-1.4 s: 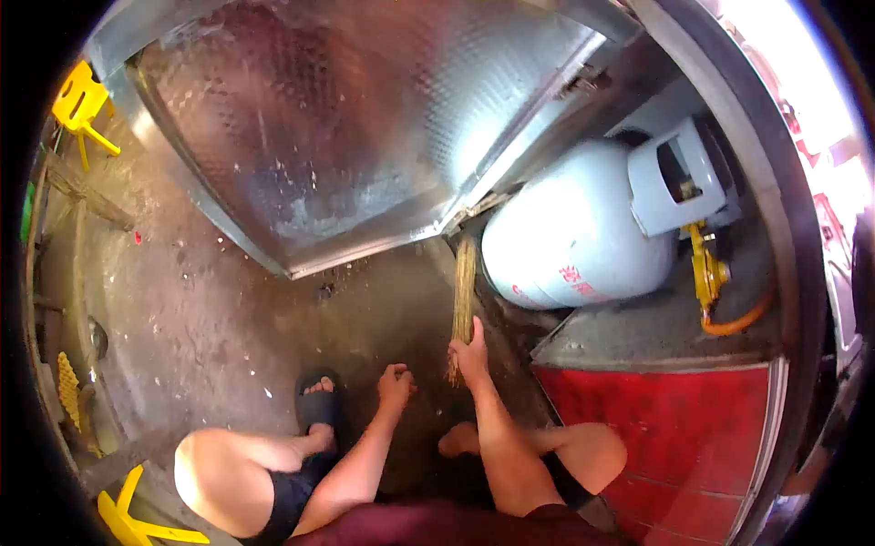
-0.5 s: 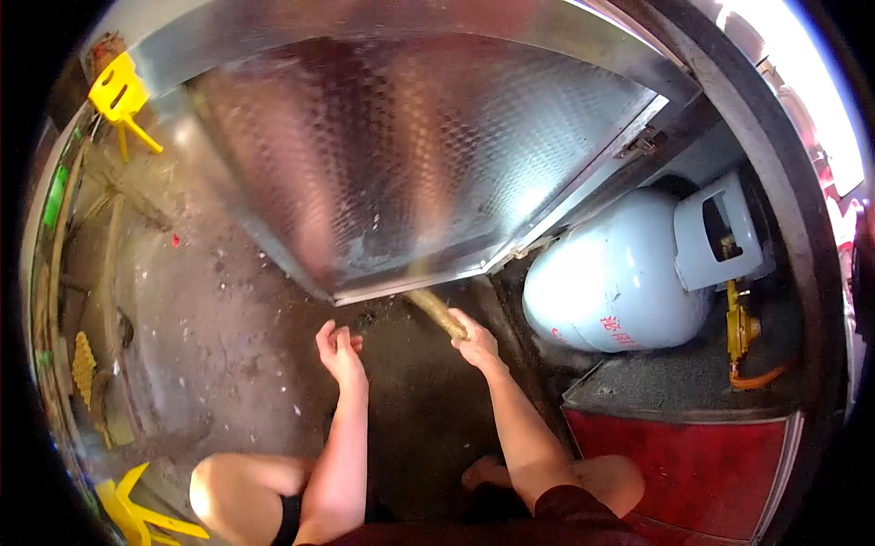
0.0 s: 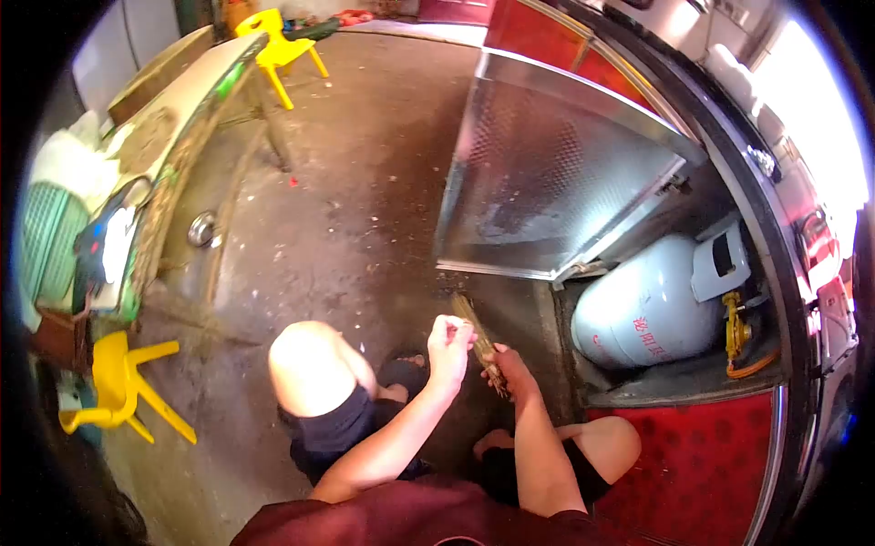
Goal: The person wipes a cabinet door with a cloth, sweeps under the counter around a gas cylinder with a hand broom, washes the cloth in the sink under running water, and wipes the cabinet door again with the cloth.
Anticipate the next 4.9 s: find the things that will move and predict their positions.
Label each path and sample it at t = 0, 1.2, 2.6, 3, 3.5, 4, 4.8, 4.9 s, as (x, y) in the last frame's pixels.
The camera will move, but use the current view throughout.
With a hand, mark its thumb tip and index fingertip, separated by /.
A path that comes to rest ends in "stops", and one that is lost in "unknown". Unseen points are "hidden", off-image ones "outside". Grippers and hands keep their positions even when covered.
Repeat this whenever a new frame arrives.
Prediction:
bamboo hand broom: (480, 343) (223, 341) (171, 123) (171, 123) hidden hidden hidden hidden
brown cleaning cloth: (142, 142) (142, 142) hidden hidden outside outside outside outside
left hand: (467, 325)/(465, 326) (248, 327)/(231, 310) unknown
right hand: (488, 356)/(490, 344) (358, 301)/(358, 300) (260, 102)/(258, 122) outside outside outside outside outside

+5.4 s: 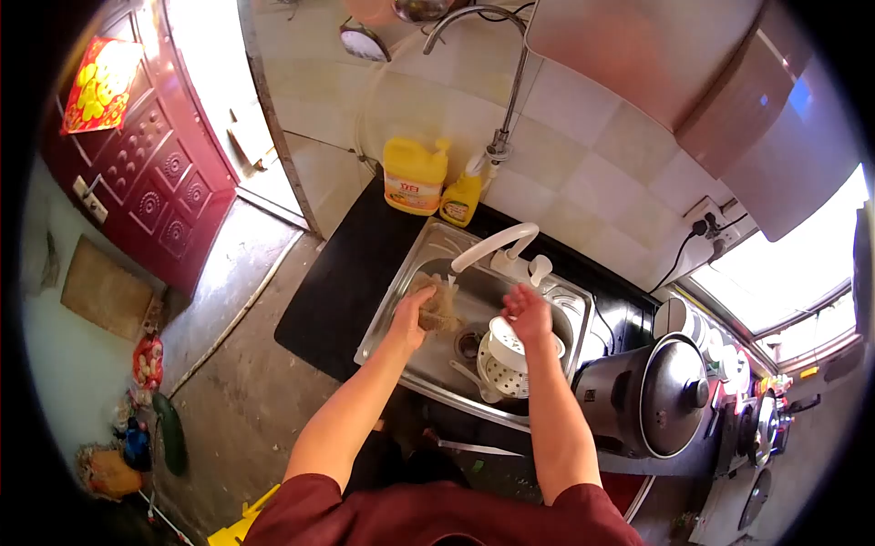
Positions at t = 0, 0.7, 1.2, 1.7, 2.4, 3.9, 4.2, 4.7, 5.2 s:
brown cleaning cloth: (437, 304) (462, 308) (447, 307) (450, 307) (436, 292) (451, 289) (453, 293) (459, 308) (441, 323)
left hand: (430, 288)/(435, 284) (471, 322)/(464, 294) (445, 283)/(446, 289) (454, 282)/(450, 278) (427, 302)/(432, 278) (435, 305)/(441, 276) (448, 298)/(453, 292) (460, 302)/(455, 291) (449, 292)/(446, 295)
right hand: (528, 289)/(519, 285) (466, 307)/(456, 294) (459, 306)/(454, 309) (461, 300)/(450, 294) (452, 299)/(449, 284) (465, 293)/(461, 289) (481, 279)/(474, 277) (467, 306)/(459, 303) (454, 305)/(443, 304)

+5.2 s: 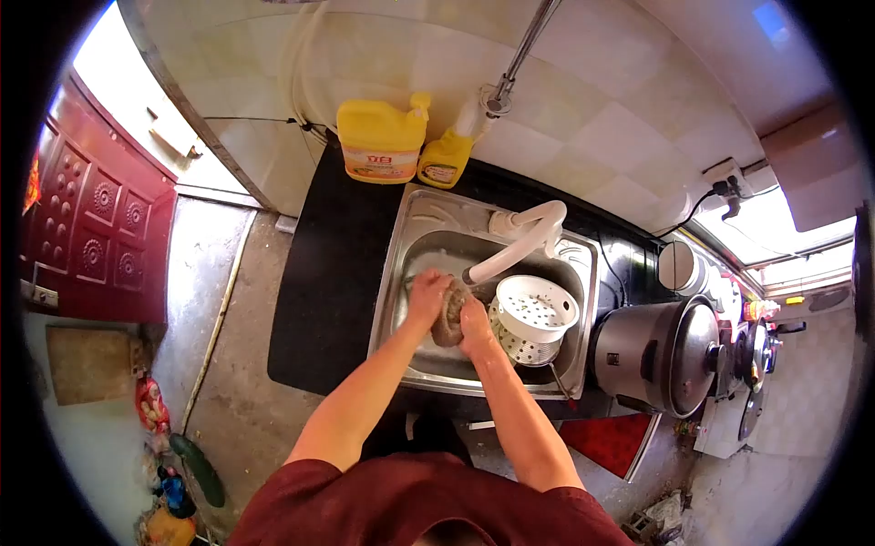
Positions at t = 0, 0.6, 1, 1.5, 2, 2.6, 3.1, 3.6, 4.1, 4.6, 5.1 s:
brown cleaning cloth: (450, 314) (461, 303) (471, 300) (459, 284) (452, 298) (471, 299) (455, 304) (459, 304) (458, 298) (464, 298) (469, 300)
left hand: (452, 278)/(446, 278) (457, 282)/(457, 266) (486, 284)/(479, 264) (470, 265)/(459, 251) (436, 313)/(430, 296) (484, 303)/(474, 297) (457, 279)/(450, 263) (462, 271)/(456, 260) (444, 270)/(438, 269) (466, 303)/(458, 292) (472, 304)/(458, 284)
right hand: (461, 291)/(446, 290) (462, 291)/(448, 290) (454, 308)/(456, 303) (451, 287)/(454, 274) (475, 278)/(468, 269) (496, 288)/(471, 292) (467, 283)/(456, 280) (472, 275)/(457, 276) (469, 280)/(457, 282) (459, 293)/(450, 290) (482, 285)/(459, 282)

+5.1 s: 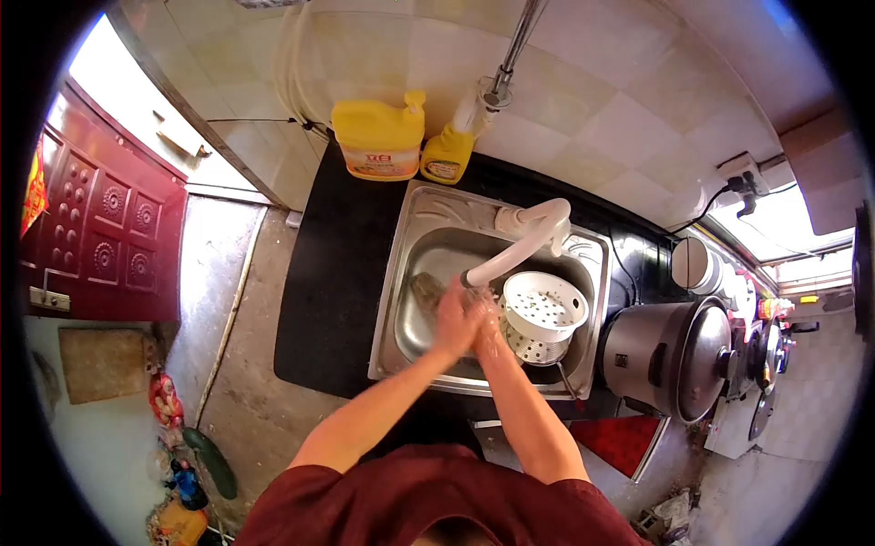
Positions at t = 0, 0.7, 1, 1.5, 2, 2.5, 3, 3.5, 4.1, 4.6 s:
brown cleaning cloth: (473, 299) (470, 302) (465, 297) (466, 302) (469, 292) (445, 289) (454, 286) (493, 328) (467, 328) (456, 293)
left hand: (476, 304)/(462, 283) (459, 270)/(460, 266) (461, 272)/(455, 257) (469, 267)/(481, 263) (491, 280)/(480, 264) (429, 257)/(425, 257) (430, 287)/(421, 276) (520, 355)/(515, 343) (473, 283)/(467, 280) (432, 252)/(461, 255)
right hand: (487, 284)/(463, 281) (495, 272)/(461, 269) (480, 278)/(452, 276) (475, 291)/(452, 297) (455, 290)/(457, 288) (479, 285)/(481, 275) (495, 258)/(489, 251) (486, 282)/(466, 291) (480, 269)/(466, 270) (462, 304)/(448, 299)

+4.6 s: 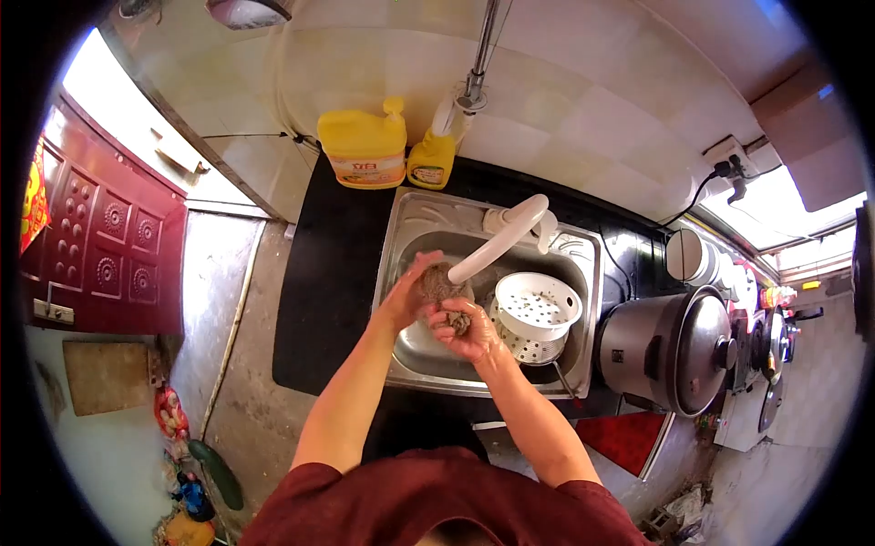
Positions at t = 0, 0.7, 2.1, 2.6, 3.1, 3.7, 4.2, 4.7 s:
brown cleaning cloth: (443, 293) (449, 295) (443, 287) (463, 291) (455, 292) (465, 287) (459, 300) (453, 300)
left hand: (418, 254)/(447, 256) (470, 278)/(460, 263) (455, 264)/(443, 236) (436, 305)/(431, 284) (435, 280)/(422, 271) (438, 295)/(440, 272) (457, 301)/(456, 275) (472, 280)/(469, 275)
right hand: (448, 304)/(436, 299) (435, 301)/(442, 287) (449, 284)/(449, 267) (498, 280)/(504, 266) (482, 285)/(488, 257) (495, 270)/(500, 260) (483, 271)/(453, 270) (439, 310)/(441, 304)

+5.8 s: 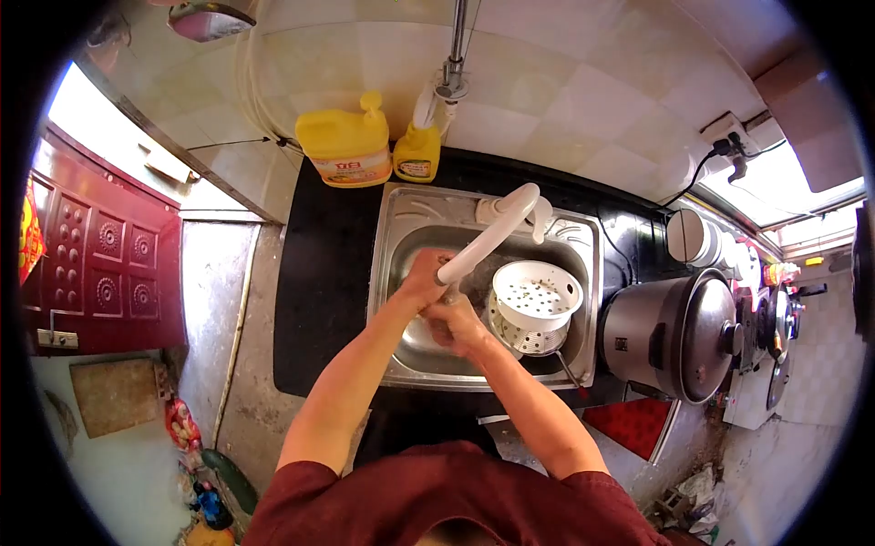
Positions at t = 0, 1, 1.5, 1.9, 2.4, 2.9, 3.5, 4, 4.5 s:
brown cleaning cloth: (446, 298) (436, 289) (443, 287) (443, 290) (438, 271) (446, 275) (448, 312) (452, 298) (418, 334)
left hand: (464, 271)/(461, 271) (418, 250)/(421, 255) (440, 267)/(440, 257) (455, 310)/(453, 275) (440, 285)/(439, 248) (448, 291)/(440, 256) (453, 280)/(458, 277) (459, 277)/(446, 261) (423, 287)/(422, 309)
right hand: (424, 312)/(429, 308) (444, 289)/(445, 272) (459, 277)/(458, 264) (451, 275)/(437, 263) (526, 266)/(539, 235) (484, 277)/(443, 273) (443, 313)/(438, 320) (434, 301)/(438, 293) (415, 333)/(403, 338)

